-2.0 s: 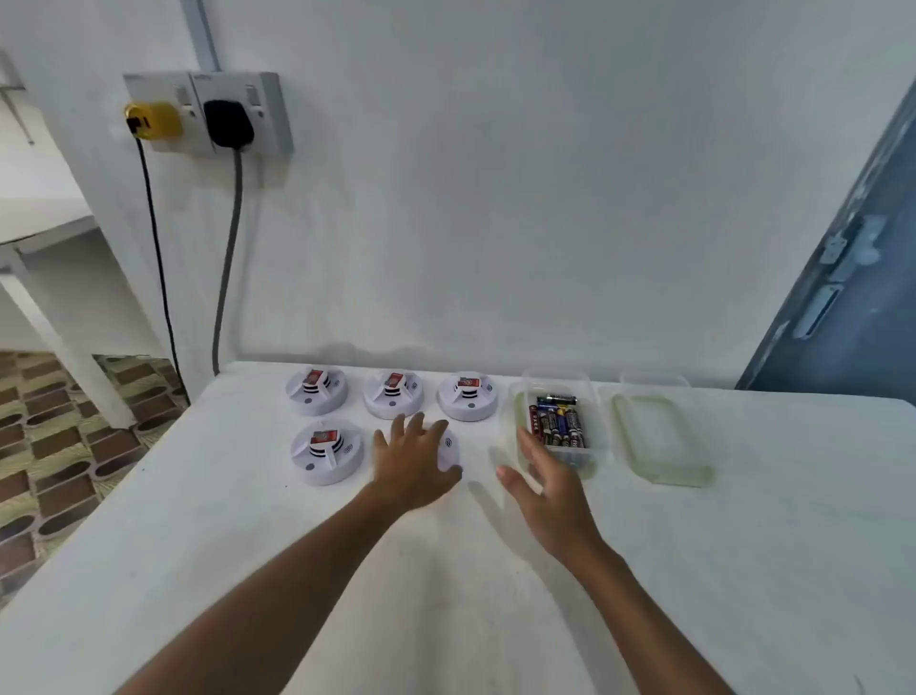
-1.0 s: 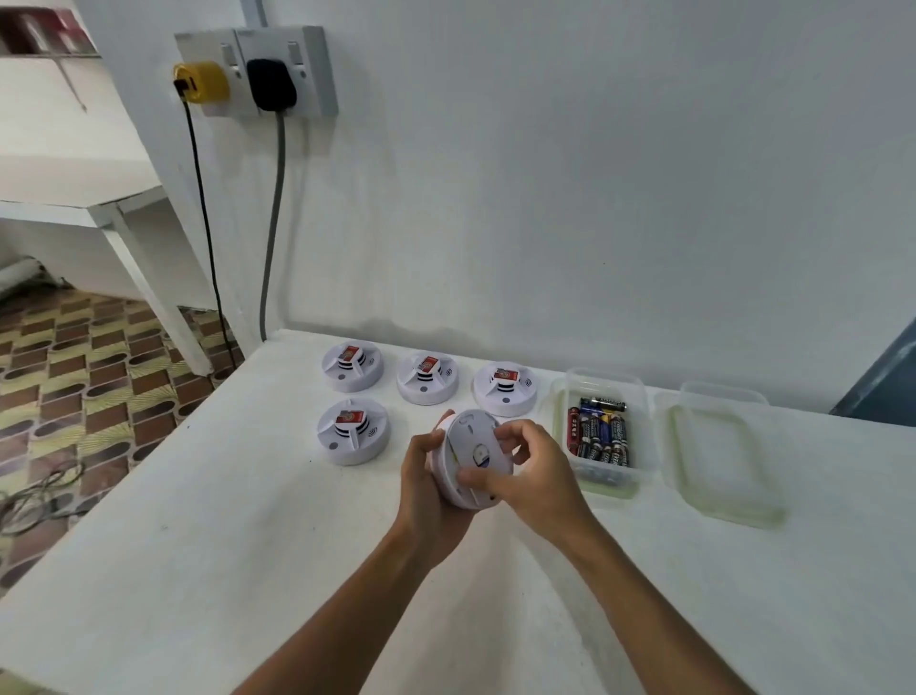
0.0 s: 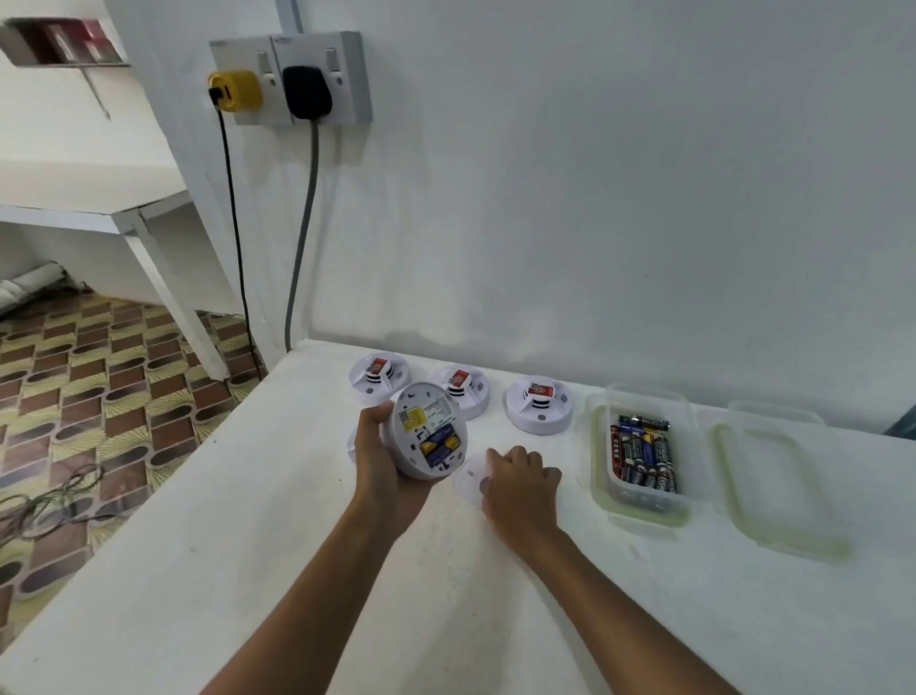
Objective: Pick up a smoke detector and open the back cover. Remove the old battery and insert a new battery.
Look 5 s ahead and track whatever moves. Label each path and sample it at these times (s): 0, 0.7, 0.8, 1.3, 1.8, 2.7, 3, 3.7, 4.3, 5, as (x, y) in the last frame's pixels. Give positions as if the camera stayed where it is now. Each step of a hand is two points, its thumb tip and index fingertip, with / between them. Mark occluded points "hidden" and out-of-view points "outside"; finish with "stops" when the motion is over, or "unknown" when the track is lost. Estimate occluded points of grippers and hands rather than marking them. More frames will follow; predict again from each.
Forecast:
white round smoke detector: (424, 431) (704, 441) (760, 444) (803, 435) (733, 403) (742, 407) (738, 409) (728, 417) (637, 415) (597, 403)
blue and yellow battery: (444, 450) (716, 465) (766, 468) (799, 460) (772, 436) hidden hidden (735, 450) stops
blue and yellow battery: (437, 438) (724, 452) (779, 457) (817, 447) (748, 408) (758, 417) (779, 423) (773, 457) (770, 454) (765, 450)
left hand: (394, 406)/(425, 397) (669, 416)/(719, 408) (722, 419)/(777, 414) (787, 408)/(802, 404) (723, 377)/(719, 372) (724, 378)/(753, 384) (727, 377)/(749, 390) (713, 382)/(734, 387) (611, 383)/(648, 378) (572, 374)/(612, 372)
right hand: (480, 506)/(490, 492) (744, 458)/(736, 452) (790, 465)/(786, 459) (828, 451)/(832, 455) (800, 423)/(795, 423) (768, 429)/(758, 404) (797, 427)/(761, 403) (777, 428)/(778, 432) (741, 437)/(731, 444) (623, 456)/(625, 448)

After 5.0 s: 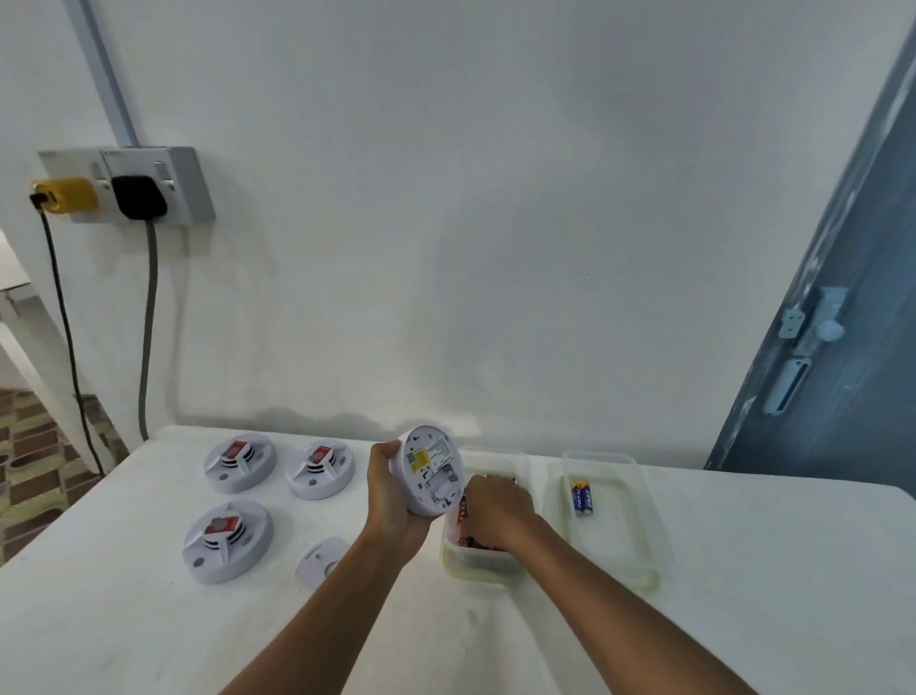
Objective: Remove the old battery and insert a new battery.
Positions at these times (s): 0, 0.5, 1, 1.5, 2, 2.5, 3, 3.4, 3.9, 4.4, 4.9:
white round smoke detector: (426, 470) (418, 449) (422, 425) (419, 433) (415, 458) (411, 465) (420, 469) (415, 471) (420, 462) (418, 453) (422, 440)
black battery: hidden (461, 444) (445, 435) (441, 451) (436, 474) (429, 481) (437, 484) (432, 487) (440, 477) (443, 462) (431, 470)
black battery: hidden hidden hidden hidden hidden hidden hidden (474, 491) (447, 449) (435, 455) (425, 454)
left hand: (402, 444)/(439, 438) (385, 429)/(427, 411) (384, 407)/(432, 388) (380, 415)/(428, 399) (382, 436)/(418, 425) (376, 443)/(412, 433) (384, 445)/(423, 436) (380, 449)/(417, 440) (386, 441)/(428, 429) (382, 431)/(430, 422) (391, 406)/(444, 408)
right hand: (467, 518)/(471, 510) (467, 431)/(475, 423) (461, 420)/(451, 403) (477, 451)/(453, 418) (481, 499)/(463, 477) (471, 539)/(471, 500) (466, 531)/(474, 517) (464, 531)/(478, 507) (455, 451)/(455, 440) (411, 470)/(457, 417) (424, 453)/(431, 392)

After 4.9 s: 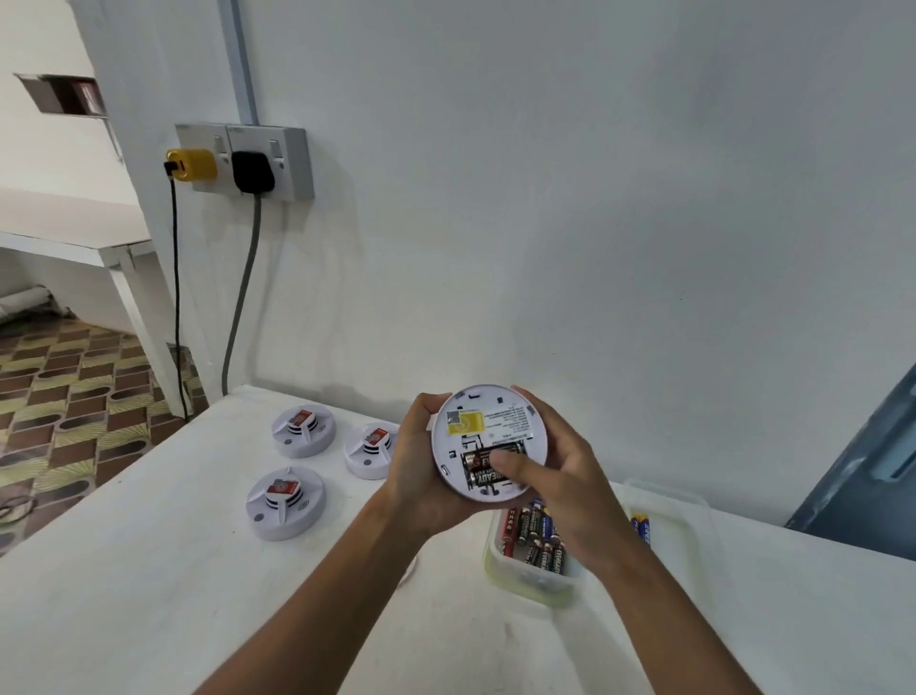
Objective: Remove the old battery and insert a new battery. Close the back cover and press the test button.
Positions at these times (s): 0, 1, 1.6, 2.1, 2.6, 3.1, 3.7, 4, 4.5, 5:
white round smoke detector: (488, 443) (381, 505) (264, 582) (263, 587) (264, 590) (274, 594) (340, 590) stops
white detector back cover: (408, 569) (408, 569) (286, 554) (155, 573) (137, 581) (121, 598) hidden hidden hidden hidden
black battery: (494, 474) (401, 526) (281, 601) hidden hidden hidden hidden hidden hidden hidden
black battery: (490, 457) (395, 512) (278, 588) hidden hidden hidden hidden hidden hidden hidden
left hand: (461, 403)/(516, 414) (350, 471)/(402, 459) (239, 550)/(308, 545) (244, 541)/(309, 543) (242, 551)/(306, 547) (264, 553)/(321, 551) (305, 573)/(319, 528) (302, 598)/(321, 561) stops
right hand: (489, 457)/(503, 395) (444, 502)/(454, 469) (369, 567)/(386, 538) (264, 610)/(284, 564) (253, 592)/(289, 587) (268, 583)/(301, 566) (344, 592)/(365, 538) (329, 637)/(363, 548) (321, 642)/(365, 554) (317, 639)/(363, 554)

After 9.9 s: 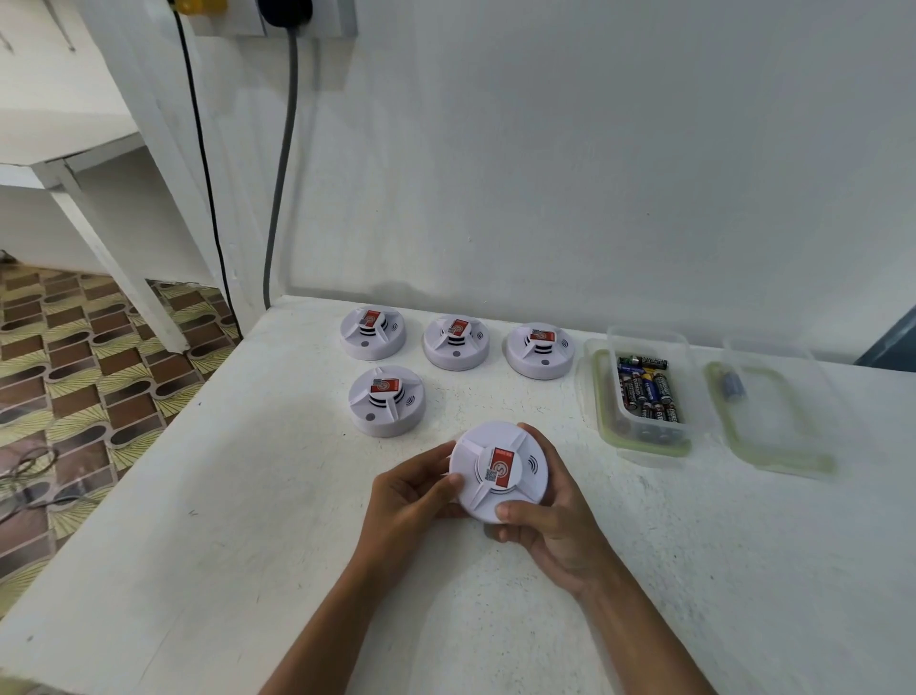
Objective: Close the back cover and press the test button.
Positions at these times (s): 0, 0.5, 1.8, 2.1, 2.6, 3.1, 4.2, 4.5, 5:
right hand: (491, 509)/(497, 434) (493, 501)/(497, 434) (490, 509)/(498, 434) (530, 458)/(496, 429) (589, 438)/(505, 423) (572, 438)/(499, 426) (550, 442)/(494, 431) stops

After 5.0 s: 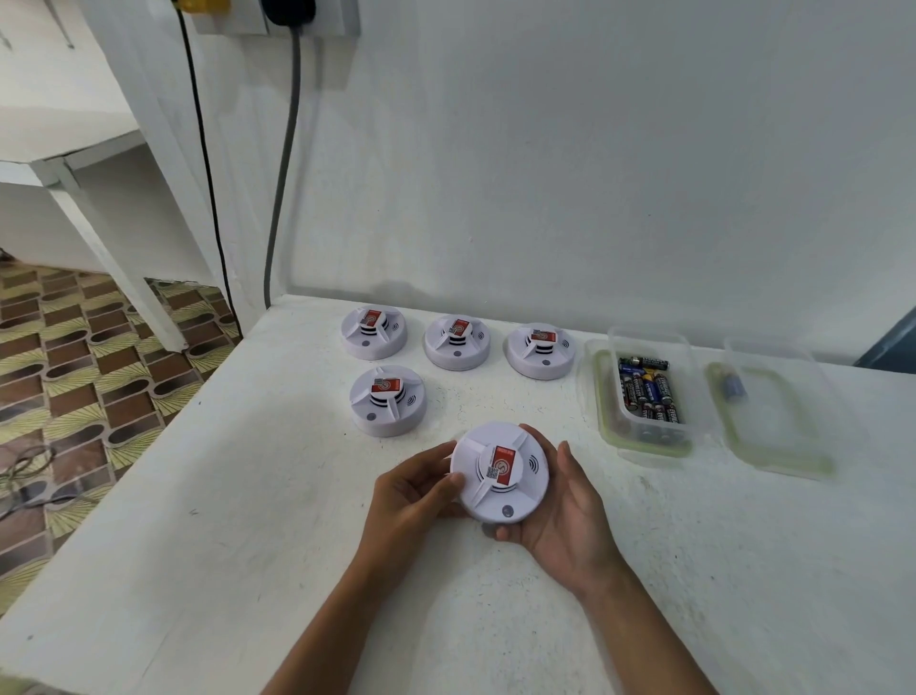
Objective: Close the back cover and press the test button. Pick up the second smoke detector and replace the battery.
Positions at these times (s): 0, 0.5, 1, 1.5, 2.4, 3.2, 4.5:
white round smoke detector: (499, 471) (500, 471) (499, 472) (500, 472) (488, 407) (480, 404) (480, 404)
white round smoke detector: (388, 400) (388, 400) (388, 400) (388, 400) (383, 386) (368, 387) (347, 425)
white detector back cover: hidden hidden hidden hidden hidden (381, 384) (359, 418)
left hand: (460, 478)/(465, 445) (461, 478)/(465, 445) (461, 477)/(466, 445) (463, 473)/(462, 445) (418, 374)/(427, 356) (340, 354)/(394, 358) (342, 384)/(375, 403)
right hand: (547, 442)/(495, 431) (544, 442)/(495, 431) (542, 447)/(495, 431) (538, 442)/(499, 431) (461, 431)/(510, 382) (382, 399)/(405, 368) (337, 438)/(359, 387)

